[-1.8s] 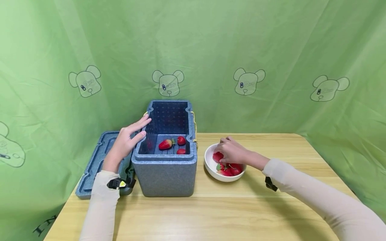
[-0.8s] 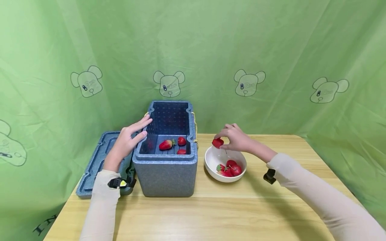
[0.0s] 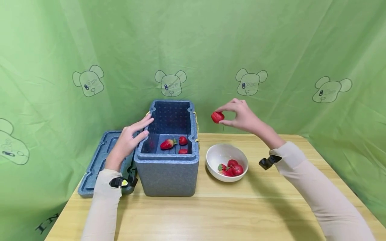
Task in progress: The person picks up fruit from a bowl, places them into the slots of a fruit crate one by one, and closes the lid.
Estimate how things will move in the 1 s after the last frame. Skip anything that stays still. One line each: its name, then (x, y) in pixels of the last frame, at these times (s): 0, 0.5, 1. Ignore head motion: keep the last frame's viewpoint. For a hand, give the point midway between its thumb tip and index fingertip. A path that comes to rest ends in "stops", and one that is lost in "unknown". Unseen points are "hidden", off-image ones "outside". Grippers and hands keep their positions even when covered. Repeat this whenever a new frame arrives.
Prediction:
round red strawberry: (218, 117) (212, 106) (202, 98)
right hand: (227, 118) (222, 107) (213, 99)

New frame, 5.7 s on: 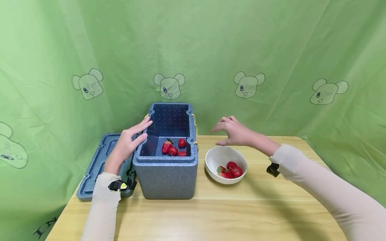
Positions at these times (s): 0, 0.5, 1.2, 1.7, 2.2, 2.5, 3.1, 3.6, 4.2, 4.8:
plump red strawberry: (236, 171) (236, 171) (235, 167) (230, 163) (227, 161) (227, 157) (224, 146) (224, 135) (223, 120) (216, 107)
bright red strawberry: (232, 165) (232, 165) (227, 162) (217, 161) stops
right hand: (223, 138) (233, 160) (241, 165) (239, 164) (238, 162) (237, 157) (234, 146) (235, 134) (234, 120) (228, 107)

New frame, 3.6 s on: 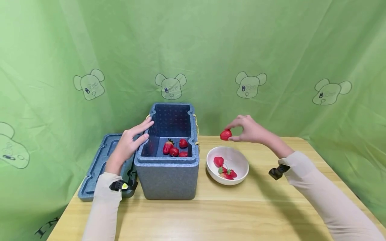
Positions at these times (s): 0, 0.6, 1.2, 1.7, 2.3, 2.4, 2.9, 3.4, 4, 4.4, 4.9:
plump red strawberry: (226, 135) (224, 120) (218, 107) (207, 107) (186, 110) (183, 112) (174, 121) (171, 130) (171, 127) (166, 140) (161, 156)
right hand: (237, 135) (235, 120) (230, 108) (218, 108) (198, 112) (195, 113) (184, 122) (180, 131) (180, 127) (182, 125) (189, 120)

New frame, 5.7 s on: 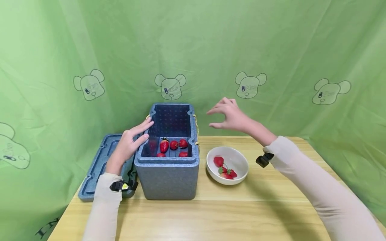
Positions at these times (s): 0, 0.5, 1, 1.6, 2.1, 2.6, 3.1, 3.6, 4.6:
bright red strawberry: (218, 161) (218, 161) (218, 161) (218, 161) (219, 161) (218, 160) (219, 161) (220, 160) (221, 152)
right hand: (218, 120) (228, 135) (229, 149) (229, 158) (227, 160) (226, 160) (228, 162) (228, 161) (230, 154)

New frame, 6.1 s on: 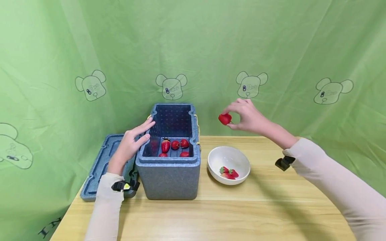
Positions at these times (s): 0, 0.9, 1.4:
bright red strawberry: (225, 118) (207, 105) (190, 109)
right hand: (234, 120) (217, 108) (200, 113)

